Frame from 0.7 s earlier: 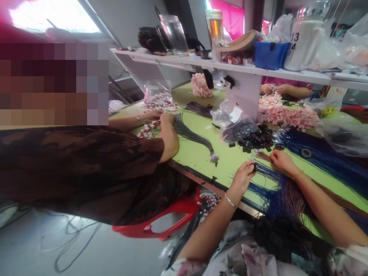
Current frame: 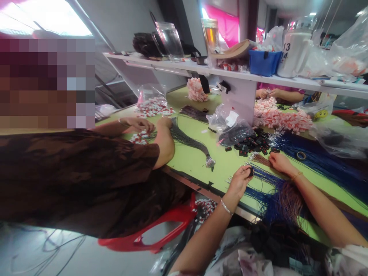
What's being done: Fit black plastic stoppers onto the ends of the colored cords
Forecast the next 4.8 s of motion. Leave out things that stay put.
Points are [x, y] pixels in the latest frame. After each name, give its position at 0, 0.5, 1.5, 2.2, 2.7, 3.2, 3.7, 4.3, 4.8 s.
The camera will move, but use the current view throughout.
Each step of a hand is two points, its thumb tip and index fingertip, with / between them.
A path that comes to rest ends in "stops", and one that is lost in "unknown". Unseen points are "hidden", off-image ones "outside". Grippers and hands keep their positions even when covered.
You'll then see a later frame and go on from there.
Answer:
left hand: [251, 170]/[250, 168] [252, 170]/[250, 168] [251, 170]/[250, 168] [252, 171]/[251, 170] [251, 173]/[250, 169] [292, 248]/[295, 229] [228, 150]/[231, 149] [237, 167]/[237, 163] [240, 171]/[239, 165]
right hand: [272, 158]/[272, 161] [271, 159]/[272, 161] [258, 171]/[259, 173] [255, 172]/[255, 174] [261, 164]/[262, 169] [246, 179]/[247, 180] [247, 175]/[248, 177] [246, 171]/[247, 174] [247, 171]/[249, 175]

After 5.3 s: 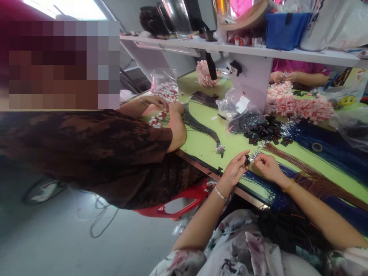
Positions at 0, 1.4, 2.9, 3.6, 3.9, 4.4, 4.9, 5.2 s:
black plastic stopper: [247, 160] [251, 163] [254, 165] [254, 167] [256, 167] [258, 163] stops
left hand: [247, 156]/[249, 153] [254, 161]/[251, 161] [253, 161]/[254, 160] [255, 163]/[255, 162] [257, 164]/[256, 165] [259, 161]/[258, 161] stops
right hand: [256, 163]/[257, 166] [253, 165]/[258, 170] [261, 167]/[262, 170] [262, 171]/[262, 174] [261, 170]/[261, 173] [273, 152]/[272, 154] [279, 151]/[280, 152] [285, 149]/[284, 150]

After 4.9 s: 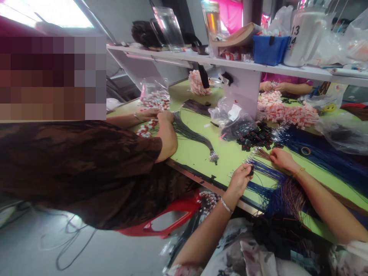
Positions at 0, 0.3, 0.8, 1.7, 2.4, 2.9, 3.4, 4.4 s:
thin brown cord: hidden hidden [306, 177] [293, 186] [293, 190] hidden hidden hidden
left hand: [252, 167]/[252, 167] [252, 168]/[251, 167] [251, 168]/[251, 167] [251, 166]/[250, 165] [254, 169]/[252, 168] [279, 197]/[284, 192] [259, 159]/[261, 156] [242, 161]/[242, 159]
right hand: [272, 156]/[273, 157] [277, 154]/[276, 154] [281, 143]/[283, 146] [258, 169]/[260, 172] [257, 171]/[258, 174] [258, 167]/[260, 171] [250, 180]/[250, 185] [250, 169]/[250, 171]

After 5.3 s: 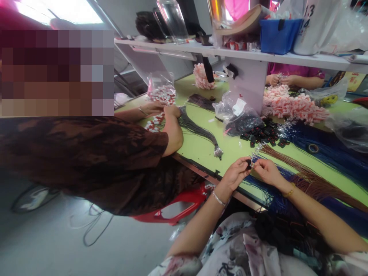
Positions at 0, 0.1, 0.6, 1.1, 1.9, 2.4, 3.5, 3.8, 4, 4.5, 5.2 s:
black plastic stopper: [249, 164] [249, 164] [251, 168] [252, 166] [253, 164] [253, 165] [258, 165] stops
left hand: [249, 164]/[250, 159] [249, 165]/[250, 160] [253, 168]/[251, 163] [254, 166]/[253, 162] [253, 164]/[253, 159] [253, 164]/[253, 160] [259, 163]/[257, 160] stops
right hand: [255, 167]/[258, 172] [255, 167]/[258, 172] [253, 171]/[257, 177] [266, 155]/[267, 157] [260, 167]/[261, 170] [260, 167]/[262, 171] [261, 167]/[263, 171] [267, 152]/[265, 156] [267, 146]/[268, 147] [266, 159]/[267, 162] [264, 166]/[265, 168]

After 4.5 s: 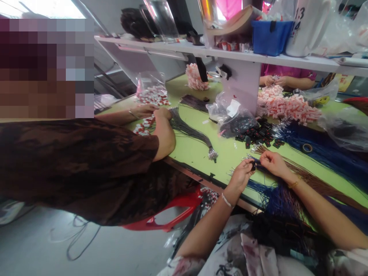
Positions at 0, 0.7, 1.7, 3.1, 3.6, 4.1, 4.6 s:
black plastic stopper: hidden hidden hidden [241, 163] [242, 164] [245, 170] [240, 170]
left hand: [254, 164]/[253, 161] [255, 166]/[255, 162] [292, 227]/[311, 225] [241, 163]/[242, 159] [242, 164]/[243, 161] [246, 168]/[243, 167] [241, 170]/[239, 167]
right hand: [261, 161]/[262, 163] [260, 167]/[261, 170] [253, 180]/[255, 183] [249, 168]/[250, 171] [249, 170]/[251, 172] [248, 173]/[250, 176] [255, 168]/[255, 170]

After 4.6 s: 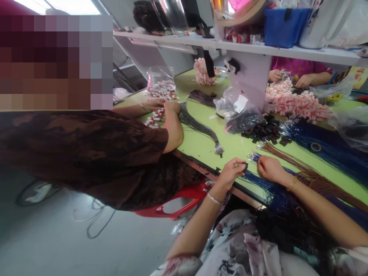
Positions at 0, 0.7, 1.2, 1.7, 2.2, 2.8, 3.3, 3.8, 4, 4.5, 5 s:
black plastic stopper: [246, 166] [252, 162] [253, 162] [253, 162] [253, 163] [256, 165] [255, 164] stops
left hand: [247, 166]/[245, 163] [252, 161]/[251, 158] [253, 161]/[253, 158] [253, 162]/[252, 158] [254, 163]/[253, 159] [256, 164]/[255, 161] [255, 164]/[254, 160] stops
right hand: [260, 165]/[260, 167] [260, 155]/[263, 158] [260, 166]/[263, 170] [261, 165]/[262, 169] [260, 166]/[262, 170] [260, 167]/[261, 170] [259, 167]/[259, 170] [260, 165]/[262, 170] [276, 148]/[276, 150] [282, 147]/[282, 148] [274, 139]/[274, 140]

